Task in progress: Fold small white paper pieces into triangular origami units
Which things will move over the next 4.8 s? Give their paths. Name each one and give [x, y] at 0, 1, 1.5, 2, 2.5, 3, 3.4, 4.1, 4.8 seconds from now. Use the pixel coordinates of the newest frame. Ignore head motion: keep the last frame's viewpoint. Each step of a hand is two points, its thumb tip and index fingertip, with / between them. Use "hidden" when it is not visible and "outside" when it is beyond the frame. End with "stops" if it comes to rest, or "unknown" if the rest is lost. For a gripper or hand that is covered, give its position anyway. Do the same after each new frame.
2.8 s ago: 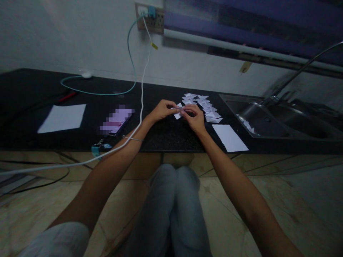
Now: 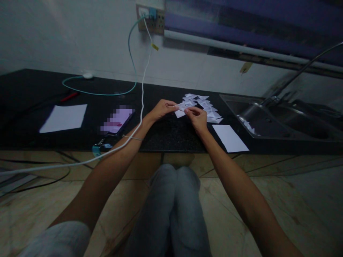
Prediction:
left hand: [180, 108]/[180, 110] [181, 108]/[180, 111] [178, 109]/[181, 107] [181, 109]/[183, 108] [175, 111]/[176, 111] [184, 113]/[175, 123] [183, 113]/[178, 121] [184, 118]/[178, 123] [184, 112]/[178, 122]

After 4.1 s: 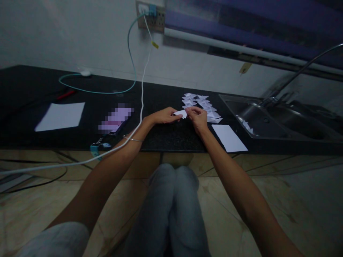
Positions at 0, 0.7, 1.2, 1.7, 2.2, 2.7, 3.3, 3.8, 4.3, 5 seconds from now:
small folded white paper boat: [181, 114] [181, 112] [177, 117] [175, 119] [175, 119] [176, 117] [180, 112] stops
left hand: [184, 118]/[178, 122] [184, 111]/[177, 122] [182, 111]/[176, 119] [183, 110]/[176, 119] [183, 110]/[177, 119] [184, 109]/[175, 119] [184, 108]/[177, 118] [185, 110]/[181, 118] [184, 111]/[182, 109] [183, 108]/[179, 121]
right hand: [185, 109]/[186, 111] [181, 113]/[184, 115] [177, 117]/[179, 119] [176, 119]/[178, 119] [177, 118]/[179, 118] [178, 117]/[180, 116] [180, 113]/[184, 111] [180, 113]/[182, 114] [180, 113]/[185, 112] [183, 112]/[185, 111]

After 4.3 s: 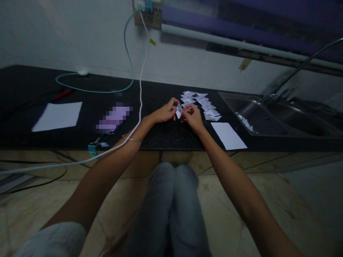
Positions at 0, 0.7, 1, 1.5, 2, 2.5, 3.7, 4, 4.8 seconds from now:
small folded white paper boat: [179, 111] [178, 112] [177, 114] [177, 112] [179, 109] [178, 113] [179, 104] [179, 102] [178, 106]
left hand: [182, 109]/[180, 108] [181, 107]/[178, 119] [184, 115]/[176, 123] [183, 117]/[178, 123] [182, 105]/[175, 119] [182, 108]/[177, 116] [177, 96]/[176, 103] [176, 94]/[176, 101] [181, 105]/[178, 113]
right hand: [179, 111]/[183, 110] [181, 111]/[183, 109] [179, 111]/[180, 112] [179, 110]/[182, 111] [181, 109]/[183, 112] [180, 109]/[180, 113] [183, 107]/[184, 106] [185, 105]/[185, 105] [182, 109]/[182, 107]

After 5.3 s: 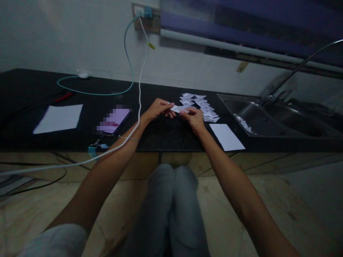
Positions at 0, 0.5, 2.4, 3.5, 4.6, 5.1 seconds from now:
small folded white paper boat: [176, 109] [175, 115] [180, 115] [186, 113] stops
white paper sheet: [227, 137] [227, 137] [227, 137] [227, 137] [218, 130] [214, 106]
left hand: [176, 105]/[175, 113] [173, 112]/[176, 114] unknown
right hand: [180, 111]/[180, 112] [178, 115]/[178, 110] [183, 113]/[183, 115] [192, 113]/[188, 109] [218, 137]/[220, 141] [227, 102]/[223, 107]

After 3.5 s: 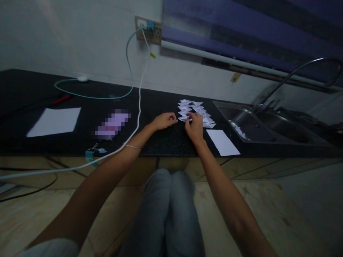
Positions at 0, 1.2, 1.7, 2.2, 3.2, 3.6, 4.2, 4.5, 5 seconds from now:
white paper sheet: [223, 142] [215, 136] [211, 114] [169, 125] [175, 115] stops
left hand: [177, 121]/[175, 122] [176, 122]/[175, 124] [175, 106]/[176, 120] [176, 110]/[177, 120] [175, 109]/[172, 112] [176, 111]/[173, 113] [177, 112]/[175, 114] stops
right hand: [189, 119]/[186, 115] [214, 143]/[216, 146] [223, 111]/[219, 114] [178, 116]/[175, 114] [181, 113]/[179, 121] [178, 115]/[181, 123] stops

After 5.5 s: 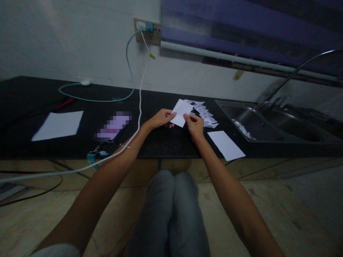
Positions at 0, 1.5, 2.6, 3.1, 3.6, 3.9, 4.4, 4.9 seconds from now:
white paper sheet: [181, 113] [174, 118] [176, 118] [175, 121] [176, 120] [178, 117] [178, 117] [177, 120]
left hand: [180, 114]/[176, 121] [174, 109]/[171, 121] [171, 117]/[175, 116] [173, 106]/[173, 120] [180, 118]/[172, 123] [179, 117]/[173, 124] [181, 119]/[172, 128] [179, 116]/[173, 123]
right hand: [184, 113]/[185, 122] [177, 119]/[179, 125] unknown

